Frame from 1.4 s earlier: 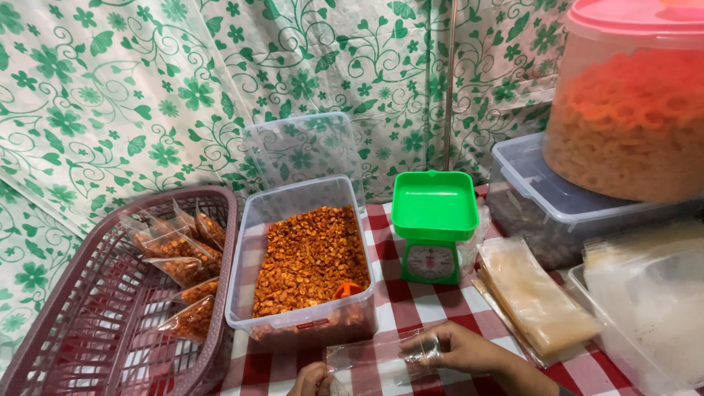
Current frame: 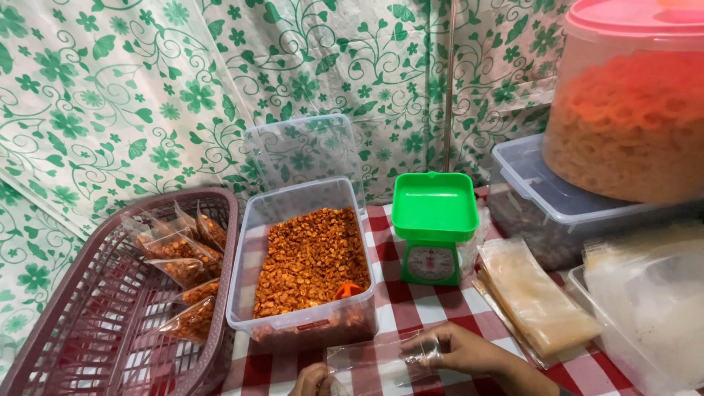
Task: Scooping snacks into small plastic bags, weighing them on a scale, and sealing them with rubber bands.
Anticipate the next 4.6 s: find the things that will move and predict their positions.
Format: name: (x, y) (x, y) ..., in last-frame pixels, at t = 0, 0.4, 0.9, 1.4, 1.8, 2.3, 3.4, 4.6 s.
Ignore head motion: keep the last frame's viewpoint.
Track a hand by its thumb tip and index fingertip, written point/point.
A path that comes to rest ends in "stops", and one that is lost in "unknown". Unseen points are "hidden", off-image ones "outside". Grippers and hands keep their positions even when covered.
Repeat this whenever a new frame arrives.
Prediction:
small clear plastic bag: (380, 364) (380, 365) (380, 365) (380, 365) (380, 365) (380, 365) (385, 363) (234, 326)
left hand: (327, 374)/(328, 374) (327, 374)/(328, 371) (326, 375)/(328, 373) (327, 375)/(328, 373) (327, 375)/(328, 373) (326, 375)/(328, 372) outside/(377, 368) (199, 329)/(212, 253)
right hand: (418, 364)/(402, 350) (418, 364)/(403, 349) (418, 365)/(403, 350) (419, 365)/(402, 350) (419, 365)/(402, 350) (419, 365)/(402, 350) (419, 374)/(402, 355) (384, 263)/(378, 238)

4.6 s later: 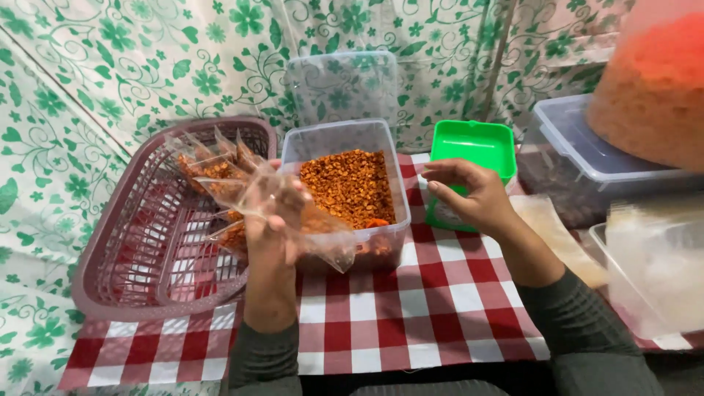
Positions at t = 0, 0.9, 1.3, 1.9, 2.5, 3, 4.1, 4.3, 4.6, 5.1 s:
small clear plastic bag: (297, 223) (300, 190) (304, 184) stops
orange plastic scoop: (376, 223) (377, 231) (354, 222) (353, 220) (337, 185) (370, 224) (370, 218) stops
left hand: (274, 218)/(276, 162) (315, 174)/(284, 144) (318, 175)/(295, 147) (321, 178)/(290, 148) (325, 177)/(292, 146) stops
right hand: (430, 186)/(427, 164) (365, 219)/(370, 214) (346, 219)/(360, 219) (350, 215)/(357, 215) (344, 187)/(340, 185) (358, 221)/(364, 224) (359, 207)/(367, 213) stops

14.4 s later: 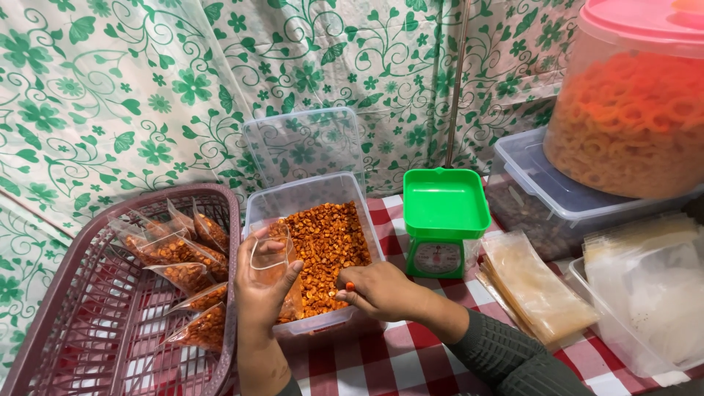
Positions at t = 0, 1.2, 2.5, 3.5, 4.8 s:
small clear plastic bag: (278, 268) (278, 268) (278, 268) (277, 269) (297, 261)
orange plastic scoop: (349, 286) (350, 286) (350, 286) (351, 280) (369, 255)
left hand: (298, 262)/(266, 231) (299, 261)/(268, 232) (300, 262)/(267, 232) (300, 263)/(268, 232) (322, 266)/(279, 231)
right hand: (338, 294)/(348, 293) (338, 295)/(348, 293) (339, 294)/(347, 292) (339, 290)/(349, 291) (372, 205)/(368, 213)

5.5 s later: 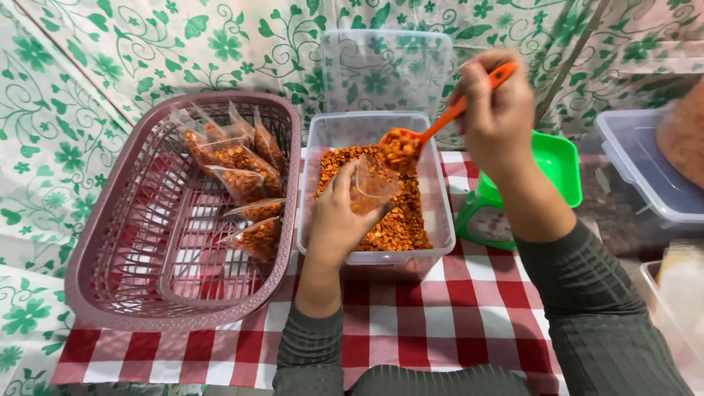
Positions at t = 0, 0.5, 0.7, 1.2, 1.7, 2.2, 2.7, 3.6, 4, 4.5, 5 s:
small clear plastic bag: (373, 187) (361, 179) (347, 184) (344, 184) (348, 186) (354, 186) (355, 187) (373, 193) (362, 188) (321, 191) (332, 185)
orange plastic scoop: (433, 128) (403, 152) (416, 162) (401, 223) (406, 217) (411, 212) (416, 207) (414, 153) (413, 154) (351, 198) (400, 219)
left hand: (392, 205)/(357, 160) (389, 203)/(348, 163) (378, 195)/(340, 152) (376, 191)/(336, 149) (379, 194)/(341, 151) (384, 197)/(344, 153) (385, 201)/(347, 155) (394, 210)/(358, 164) (387, 206)/(352, 162) (346, 184)/(299, 151) (365, 192)/(320, 151)
right hand: (471, 69)/(471, 75) (411, 208)/(402, 196) (422, 170)/(415, 167) (391, 229)/(398, 229) (392, 235)/(395, 235) (405, 219)/(408, 226) (429, 175)/(421, 175) (447, 130)/(436, 123) (435, 219)/(426, 207) (356, 222)/(355, 219) (394, 197)/(396, 215)

